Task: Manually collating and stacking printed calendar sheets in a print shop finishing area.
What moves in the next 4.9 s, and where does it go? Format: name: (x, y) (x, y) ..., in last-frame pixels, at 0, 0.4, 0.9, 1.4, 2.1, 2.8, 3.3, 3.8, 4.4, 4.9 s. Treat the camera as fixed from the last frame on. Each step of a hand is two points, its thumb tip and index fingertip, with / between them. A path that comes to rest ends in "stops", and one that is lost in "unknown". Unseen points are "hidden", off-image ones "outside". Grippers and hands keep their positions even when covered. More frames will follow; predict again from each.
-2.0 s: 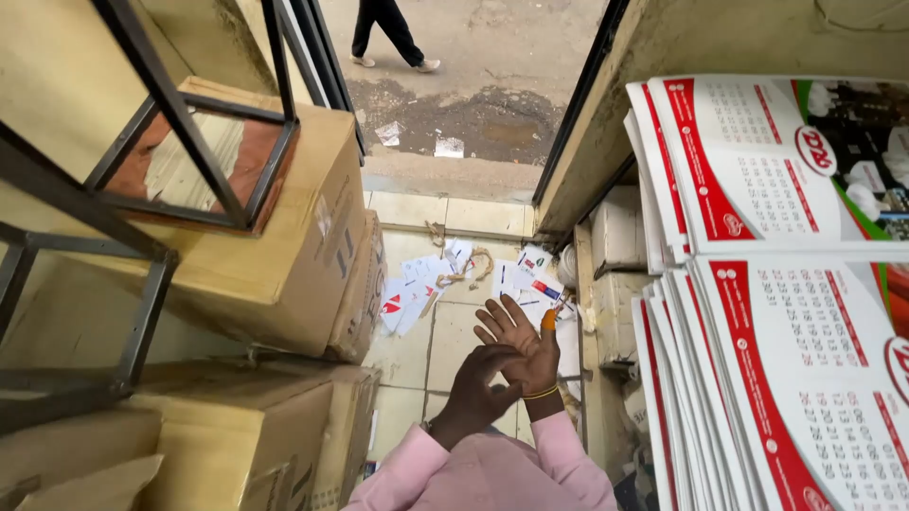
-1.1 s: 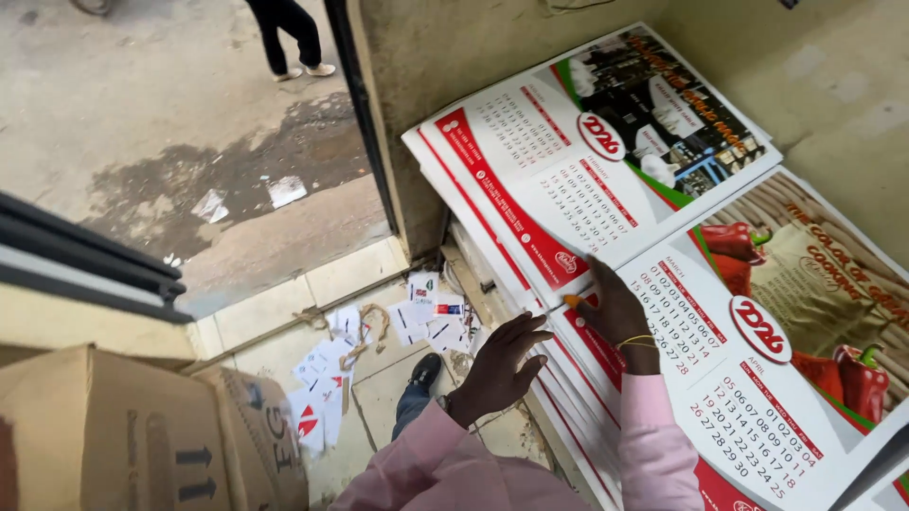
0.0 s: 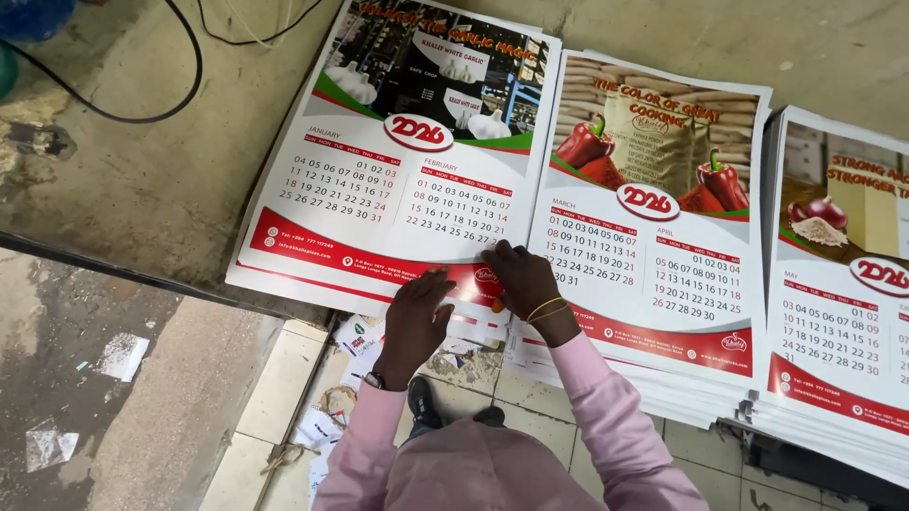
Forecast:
set of 2026 calendar sheets with garlic picture: (415, 146) (413, 146) (421, 166) (596, 197) (682, 224) (687, 226) (682, 233) (877, 292) outside outside
left hand: (450, 306)/(455, 284) (434, 289)/(451, 273) (453, 279)/(455, 291) (723, 350)/(734, 341) (736, 352)/(773, 356) (762, 366)/(765, 366) (765, 367)/(777, 366) outside outside outside
right hand: (505, 295)/(486, 260) (504, 294)/(495, 261) (668, 499)/(647, 457) outside/(812, 506) (767, 376)/(761, 351) (798, 353)/(791, 346) outside outside outside outside

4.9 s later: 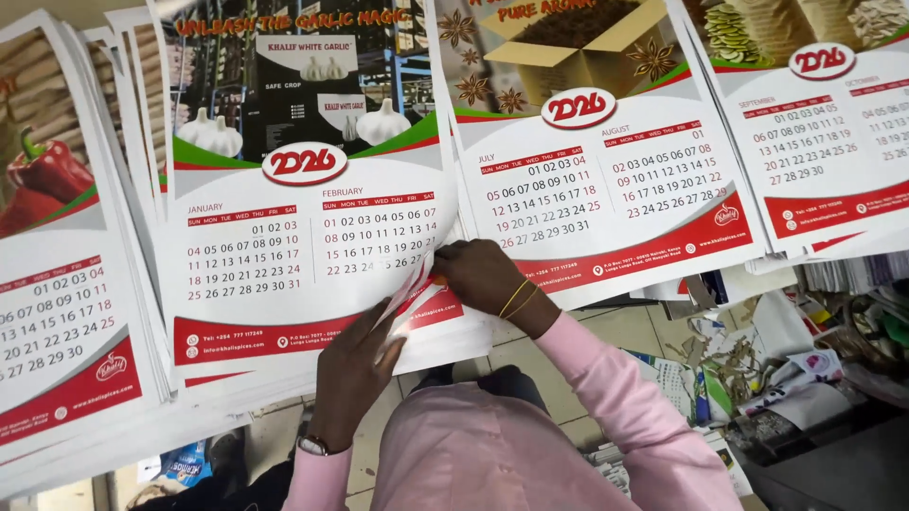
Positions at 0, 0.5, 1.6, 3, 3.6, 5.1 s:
set of 2026 calendar sheets with garlic picture: (305, 177) (357, 206) (671, 125) outside outside outside
left hand: (401, 336)/(396, 306) (377, 327)/(396, 308) (712, 237)/(739, 224) outside outside outside
right hand: (444, 276)/(438, 274) (630, 316)/(612, 280) (797, 238)/(768, 206) outside outside outside

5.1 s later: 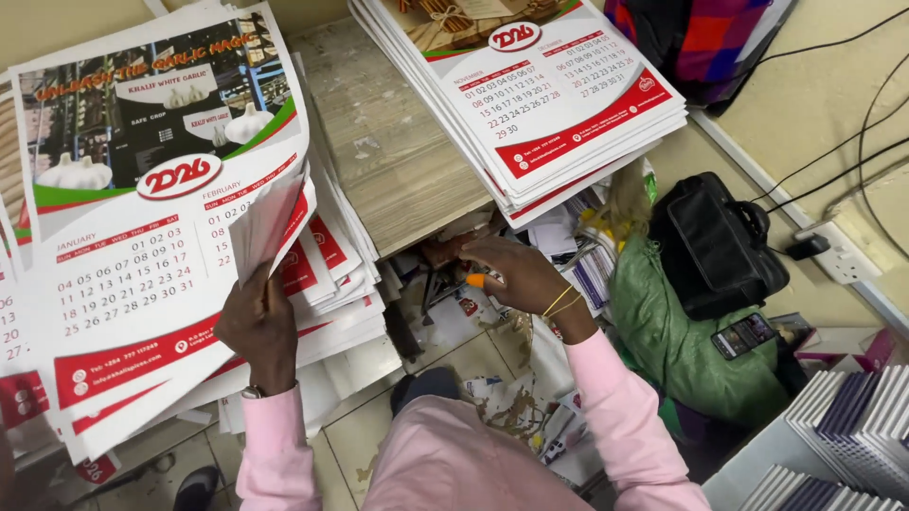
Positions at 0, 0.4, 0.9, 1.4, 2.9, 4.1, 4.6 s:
set of 2026 calendar sheets with garlic picture: (178, 206) (323, 104) (486, 19) (515, 20) outside (538, 4) (566, 37)
left hand: (264, 271)/(273, 264) (390, 188)/(404, 169) (557, 98)/(568, 82) (622, 48)/(630, 45) (712, 58)/(723, 26) outside/(422, 1) (457, 56)/(451, 67)
right hand: (482, 280)/(460, 256) (542, 223)/(524, 206) (628, 106)/(608, 93) (686, 84)/(650, 67) (685, 48)/(663, 57) (626, 76)/(629, 80) (677, 75)/(669, 67)

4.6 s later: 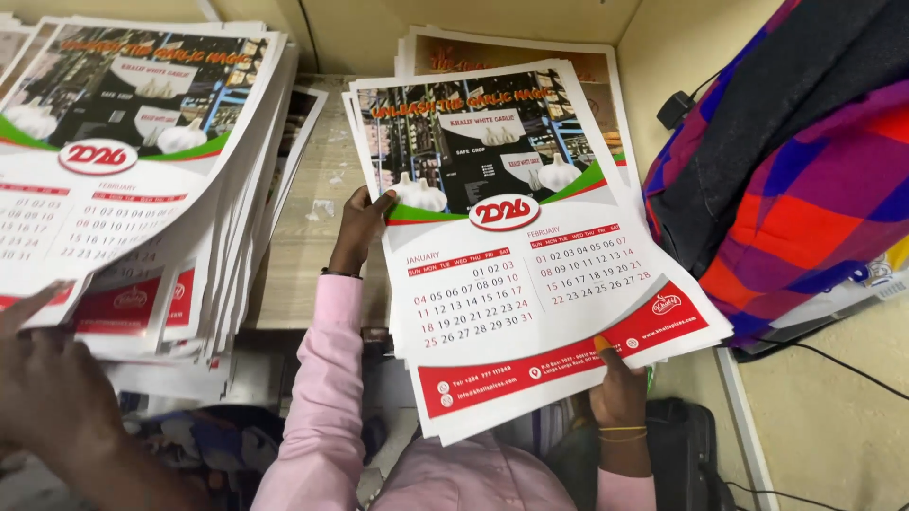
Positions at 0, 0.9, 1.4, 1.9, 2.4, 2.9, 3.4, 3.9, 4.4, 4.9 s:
set of 2026 calendar sheets with garlic picture: (508, 230) (453, 434) outside outside outside outside outside outside outside outside
left hand: (393, 192)/(380, 201) (357, 427)/(337, 442) (338, 495)/(334, 507) outside outside outside outside outside outside outside
right hand: (602, 346)/(619, 321) (590, 363)/(568, 336) outside outside outside outside outside outside outside outside

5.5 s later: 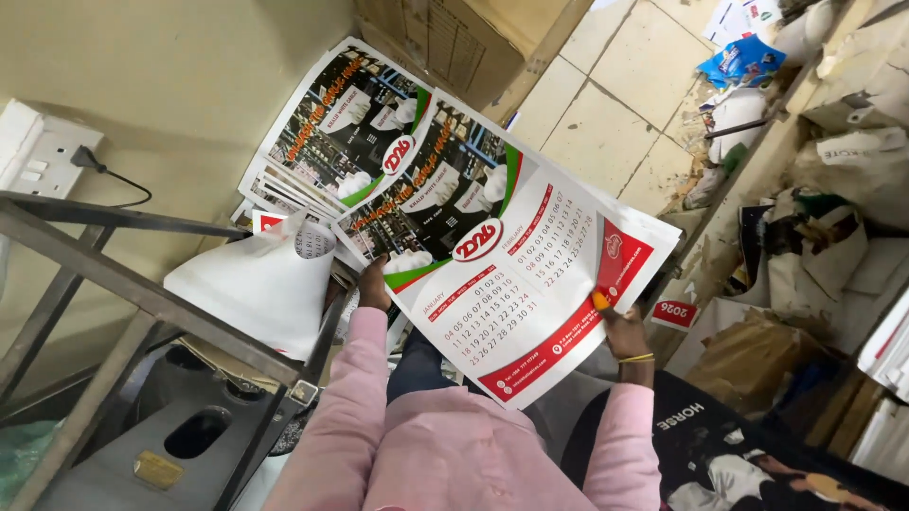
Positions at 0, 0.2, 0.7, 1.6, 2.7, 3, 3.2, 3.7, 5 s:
set of 2026 calendar sheets with garlic picture: (490, 253) (467, 193) (416, 158) (429, 150) (583, 110) (583, 110) (583, 110) hidden hidden
left hand: (392, 254)/(393, 260) (396, 238)/(389, 245) (389, 237)/(379, 249) (467, 248)/(460, 248) (859, 188)/(847, 150) outside outside outside outside
right hand: (576, 297)/(585, 297) (557, 249)/(576, 252) (481, 199)/(488, 204) (495, 222)/(490, 221) (857, 178)/(810, 135) outside outside outside outside

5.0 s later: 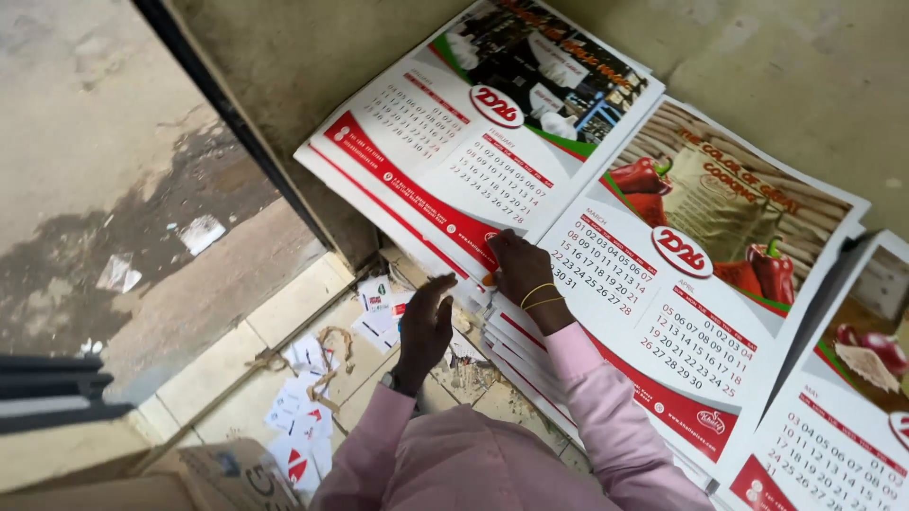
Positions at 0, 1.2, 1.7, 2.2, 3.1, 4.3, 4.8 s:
set of 2026 calendar sheets with garlic picture: (486, 116) (486, 119) (558, 188) (657, 254) (661, 253) (895, 437) (875, 433)
left hand: (448, 297)/(457, 281) (471, 223)/(472, 223) (656, 321)/(676, 329) (688, 401)/(724, 413) (718, 415)/(734, 421) outside outside
right hand: (496, 276)/(491, 246) (587, 345)/(593, 321) (750, 495)/(743, 456) (740, 472)/(732, 442) outside outside outside

